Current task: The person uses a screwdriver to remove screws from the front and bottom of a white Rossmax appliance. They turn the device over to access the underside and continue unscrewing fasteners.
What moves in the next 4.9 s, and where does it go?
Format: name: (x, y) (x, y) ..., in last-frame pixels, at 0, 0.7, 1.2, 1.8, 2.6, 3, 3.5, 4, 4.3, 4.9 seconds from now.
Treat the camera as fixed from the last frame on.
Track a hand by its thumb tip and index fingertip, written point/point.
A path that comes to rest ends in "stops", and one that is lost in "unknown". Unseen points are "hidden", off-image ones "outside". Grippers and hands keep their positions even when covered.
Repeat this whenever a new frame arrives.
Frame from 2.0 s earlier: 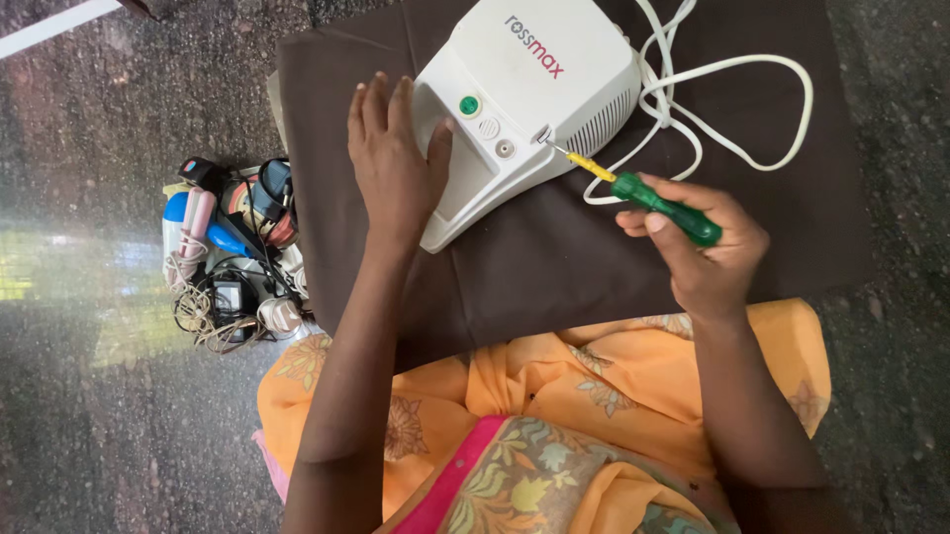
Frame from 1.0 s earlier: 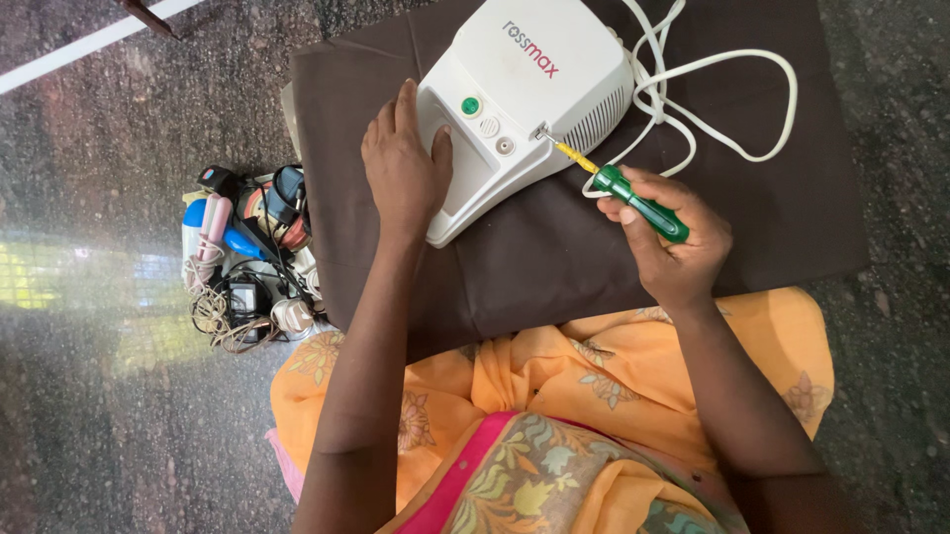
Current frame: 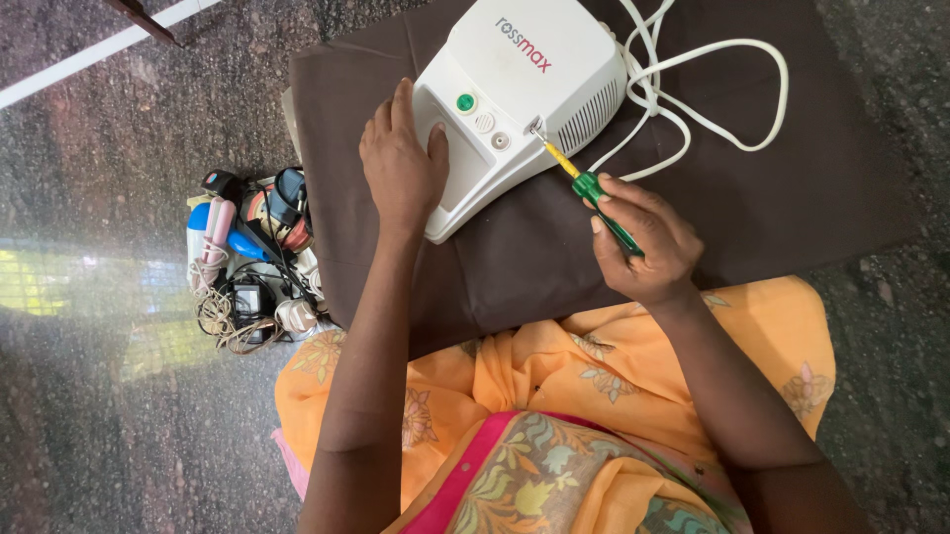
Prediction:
green and yellow screwdriver: (586, 185) (577, 179) (585, 167) (583, 167) (586, 161) (590, 151) (594, 168) (591, 157) (589, 161) (603, 161)
left hand: (436, 127)/(398, 81) (438, 129)/(401, 81) (436, 128)/(399, 80) (435, 127)/(398, 79) (442, 123)/(406, 74) (439, 121)/(403, 72) (446, 121)/(407, 74) (443, 125)/(399, 75) (440, 129)/(401, 79) (417, 147)/(389, 118)
right hand: (601, 211)/(607, 195) (584, 204)/(586, 185) (613, 174)/(624, 160) (612, 202)/(628, 183) (634, 195)/(634, 175) (624, 198)/(641, 163) (663, 192)/(637, 195) (646, 194)/(632, 198) (638, 189)/(632, 180) (651, 159)/(621, 173)

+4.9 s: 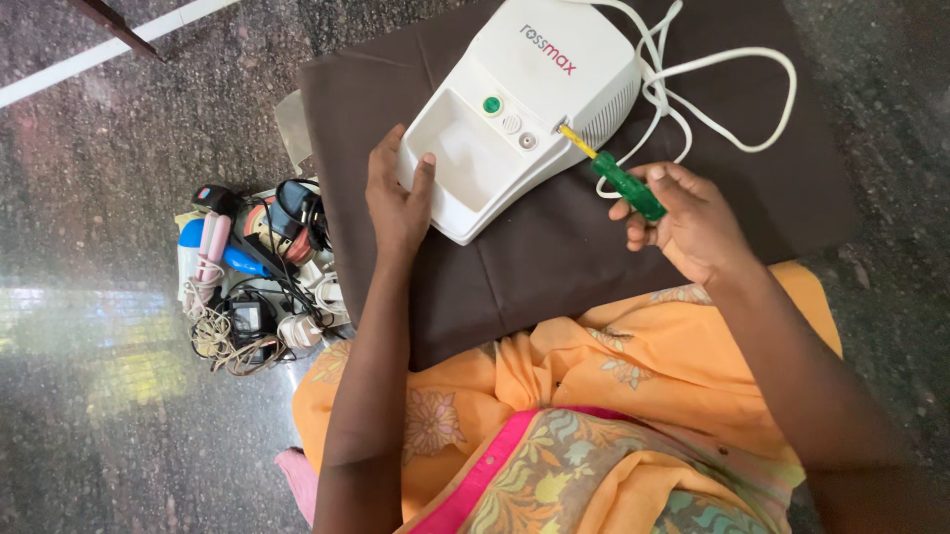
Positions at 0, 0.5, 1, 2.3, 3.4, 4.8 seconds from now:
green and yellow screwdriver: (607, 166) (615, 153) (612, 160) (610, 162) (607, 163) (552, 222)
right hand: (652, 163)/(624, 177) (643, 182)/(664, 158) (642, 190)/(655, 171) (648, 204)/(654, 180) (668, 184)/(645, 182) (516, 279)/(524, 248)

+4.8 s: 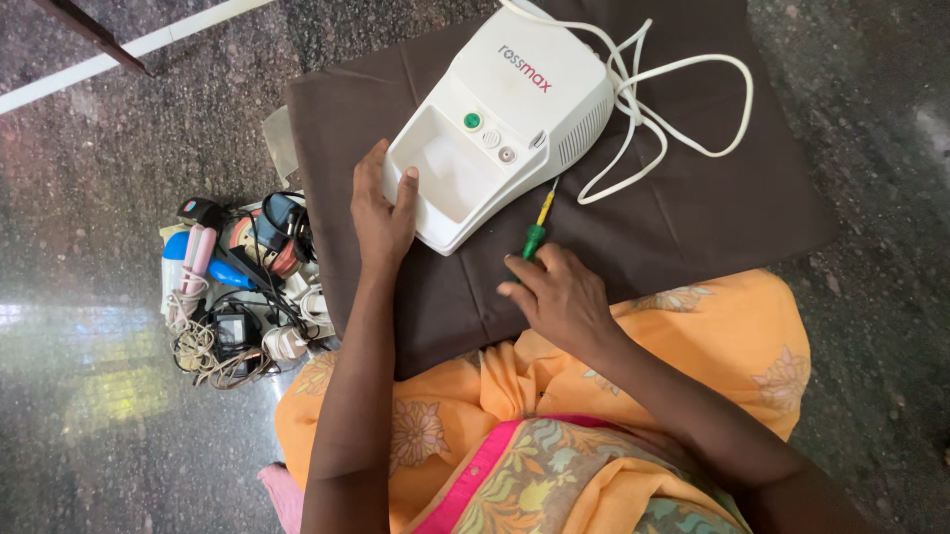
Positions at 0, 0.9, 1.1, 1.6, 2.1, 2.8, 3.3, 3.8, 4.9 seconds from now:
green and yellow screwdriver: (536, 234) (588, 191) (589, 194) (587, 190) (580, 178) (589, 168) (587, 173) (591, 166) (600, 160)
right hand: (502, 290)/(509, 259) (614, 221)/(611, 201) (614, 226)/(613, 204) (610, 229)/(607, 203) (605, 217)/(603, 194) (615, 212)/(625, 177) (618, 176)/(626, 215) (635, 211)/(626, 183) (653, 176)/(650, 202)

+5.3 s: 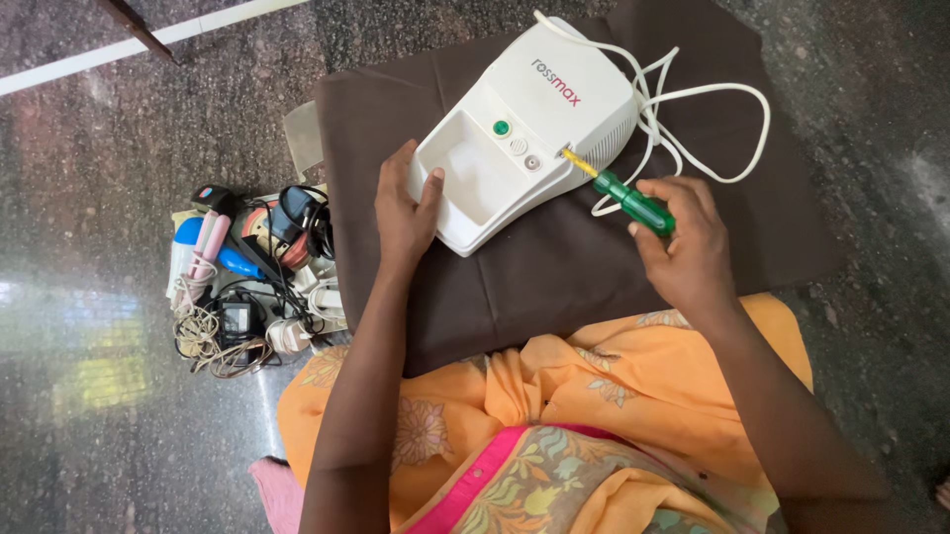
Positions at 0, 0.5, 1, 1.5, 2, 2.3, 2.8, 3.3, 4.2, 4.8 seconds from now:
green and yellow screwdriver: (612, 185) (613, 185) (611, 176) (608, 170) (555, 131) (541, 132) (543, 132) (546, 128) (550, 132) (556, 129)
right hand: (638, 222)/(648, 187) (627, 216)/(633, 189) (637, 192)/(638, 167) (635, 181)/(631, 155) (552, 119)/(562, 89) (546, 137)/(531, 85) (574, 131)/(545, 110) (590, 117)/(545, 94) (568, 128)/(554, 110) (547, 87)/(601, 73)

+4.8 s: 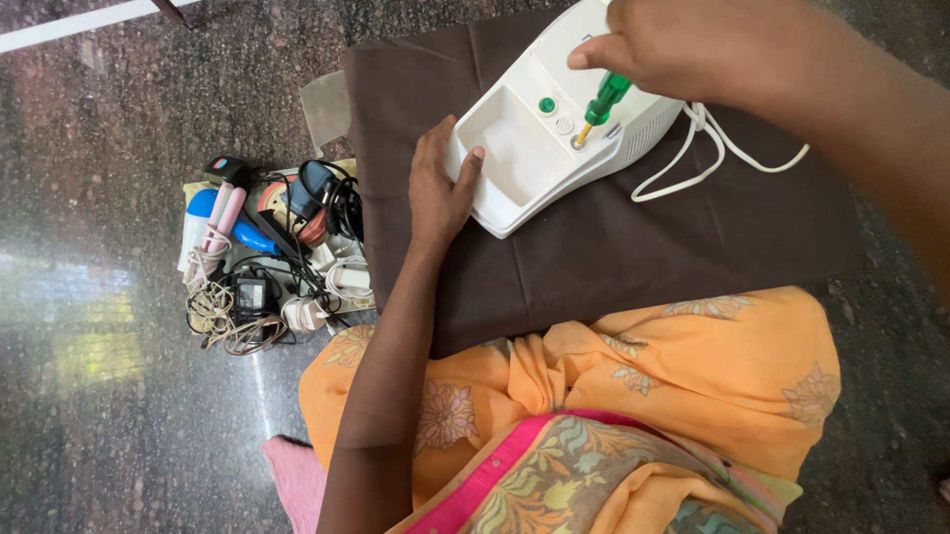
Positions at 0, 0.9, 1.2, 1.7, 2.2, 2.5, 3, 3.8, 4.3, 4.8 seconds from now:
right hand: (597, 64)/(652, 52) (602, 90)/(626, 61) (618, 83)/(646, 57) (617, 81)/(642, 60) (593, 98)/(622, 74) (598, 109)/(615, 71) (576, 121)/(586, 56) (596, 111)/(593, 48) (615, 100)/(594, 76) (600, 98)/(627, 83)

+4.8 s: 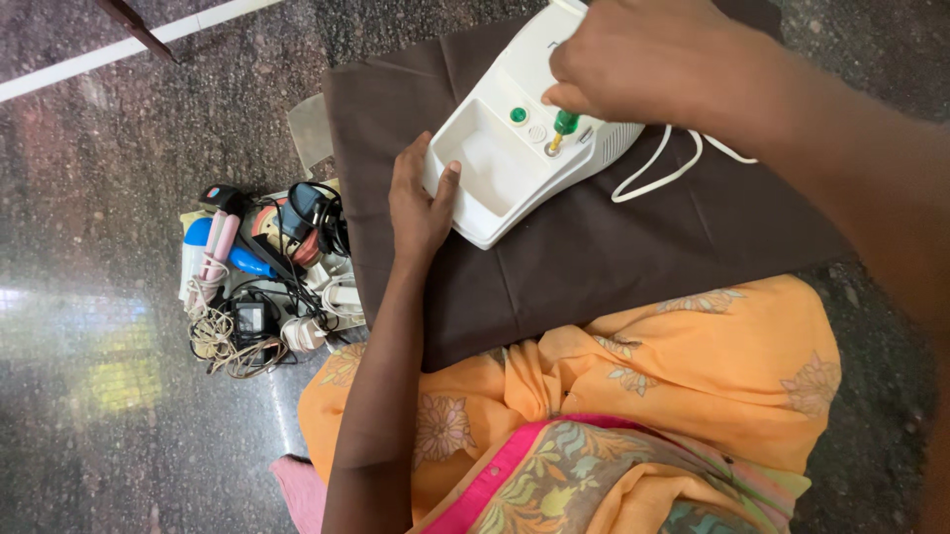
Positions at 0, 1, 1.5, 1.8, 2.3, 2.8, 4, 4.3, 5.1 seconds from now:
green and yellow screwdriver: (567, 120) outside outside outside (720, 37) (760, 88) (604, 180) (592, 171) (556, 162)
white Rossmax nebulizer with cord: (545, 123) (548, 117) (544, 117) (534, 87) (548, 125) (548, 130) (561, 124) stops
left hand: (455, 162)/(424, 135) (476, 169)/(400, 144) (445, 159)/(381, 125) (423, 144)/(343, 94) (432, 174)/(381, 124) (436, 166)/(403, 144) (466, 170)/(419, 146) stops
right hand: (564, 101)/(591, 85) (664, 37)/(675, 33) (655, 16)/(641, 32) (702, 22)/(681, 14) (694, 81)/(668, 67) (732, 130)/(742, 101) (621, 226)/(629, 181) (622, 208)/(629, 158) (611, 172)/(569, 160)

